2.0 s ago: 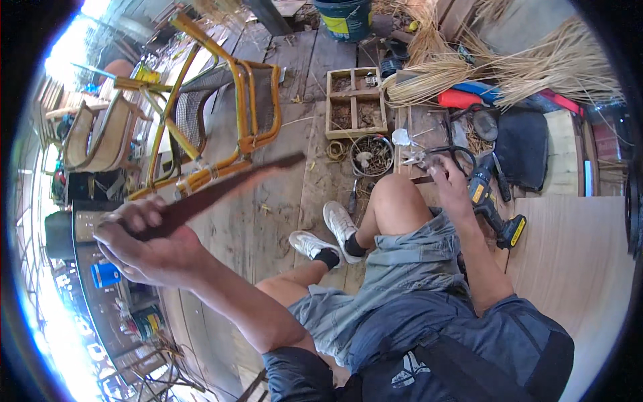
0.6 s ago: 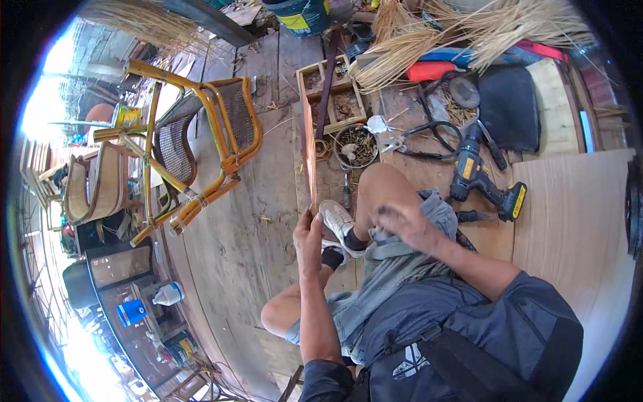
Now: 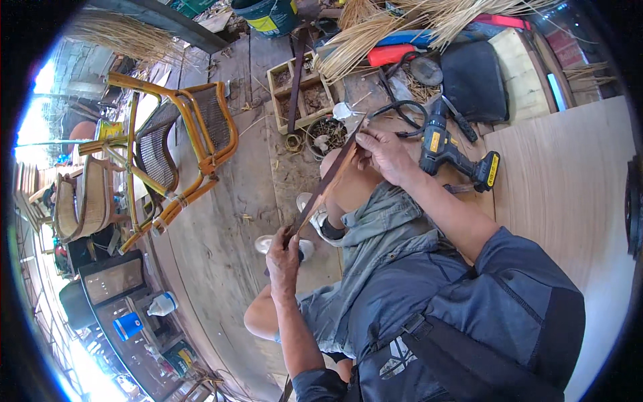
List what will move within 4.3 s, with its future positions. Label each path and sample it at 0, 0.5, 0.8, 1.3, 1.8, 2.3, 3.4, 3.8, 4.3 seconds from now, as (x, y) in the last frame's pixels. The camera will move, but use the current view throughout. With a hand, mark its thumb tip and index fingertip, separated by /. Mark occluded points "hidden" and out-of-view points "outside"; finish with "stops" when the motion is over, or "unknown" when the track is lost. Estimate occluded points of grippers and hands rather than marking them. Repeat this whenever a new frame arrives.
long dark red wood strip with pale split edge: (328, 179) (307, 163) (305, 164) (313, 159) (302, 170) (235, 177) (242, 171) (264, 172) (268, 171)
black-handled cutting shears: (398, 113) (398, 113) (368, 121) (336, 124) (334, 125) (349, 133) (276, 213) (283, 213) (282, 212)
left hand: (296, 237)/(290, 231) (281, 226)/(283, 231) (283, 220)/(293, 232) (289, 213)/(293, 226) (284, 229)/(280, 231) (255, 218)/(271, 213) (241, 222)/(246, 217) (252, 220)/(256, 215) (257, 219)/(262, 216)
right hand: (360, 136)/(351, 139) (388, 138)/(379, 105) (391, 129)/(382, 102) (351, 133)/(361, 126) (344, 129)/(360, 127) (357, 137)/(367, 123) (281, 218)/(290, 219) (286, 226)/(291, 218) (285, 228)/(288, 216)

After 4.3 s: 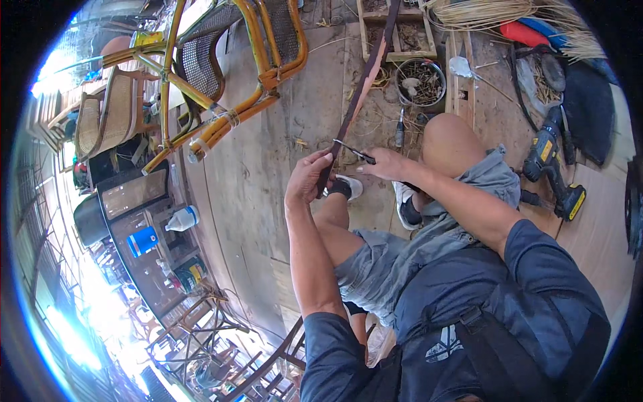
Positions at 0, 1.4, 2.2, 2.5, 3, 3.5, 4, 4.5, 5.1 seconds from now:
long dark red wood strip with pale split edge: (355, 103) (369, 90) (365, 97) (359, 102) (354, 105) (350, 106) (352, 108) (352, 111) (342, 124)
left hand: (329, 156)/(334, 152) (340, 154)/(333, 143) (337, 159)/(328, 157) (337, 160)/(329, 172) (339, 159)/(329, 169) (332, 156)/(334, 174) (340, 156)/(329, 163) (340, 160)/(331, 170) (346, 160)/(349, 171)
right hand: (359, 173)/(362, 159) (365, 170)/(367, 158) (361, 169)/(369, 164) (363, 174)/(369, 170) (360, 174)/(369, 170) (359, 175)/(368, 168) (361, 168)/(371, 164) (360, 178)/(369, 174) (367, 165)/(370, 160)

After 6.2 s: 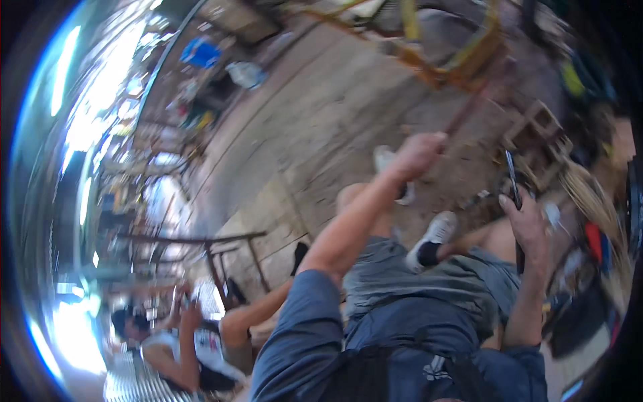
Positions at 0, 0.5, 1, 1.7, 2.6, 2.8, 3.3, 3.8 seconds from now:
long dark red wood strip with pale split edge: (466, 109) (481, 124) (439, 170) (435, 196) (440, 161) (463, 156) (467, 115) (436, 106)
black-handled cutting shears: (516, 196) (552, 265) (552, 265) (552, 265) (552, 265) (552, 265) (552, 265) hidden
left hand: (440, 146)/(439, 154) (444, 148)/(433, 166) (405, 155)/(399, 140) (418, 159)/(406, 146) (383, 171)/(377, 146) (405, 164)/(393, 156) (443, 109)/(451, 123) (434, 113)/(435, 124)
right hand: (503, 199)/(508, 191) (541, 259)/(564, 247) (468, 179)/(476, 179) (443, 197)/(451, 198) (446, 167)/(454, 167) (474, 162)/(484, 161) (474, 127)/(465, 142) (532, 137)/(529, 144)

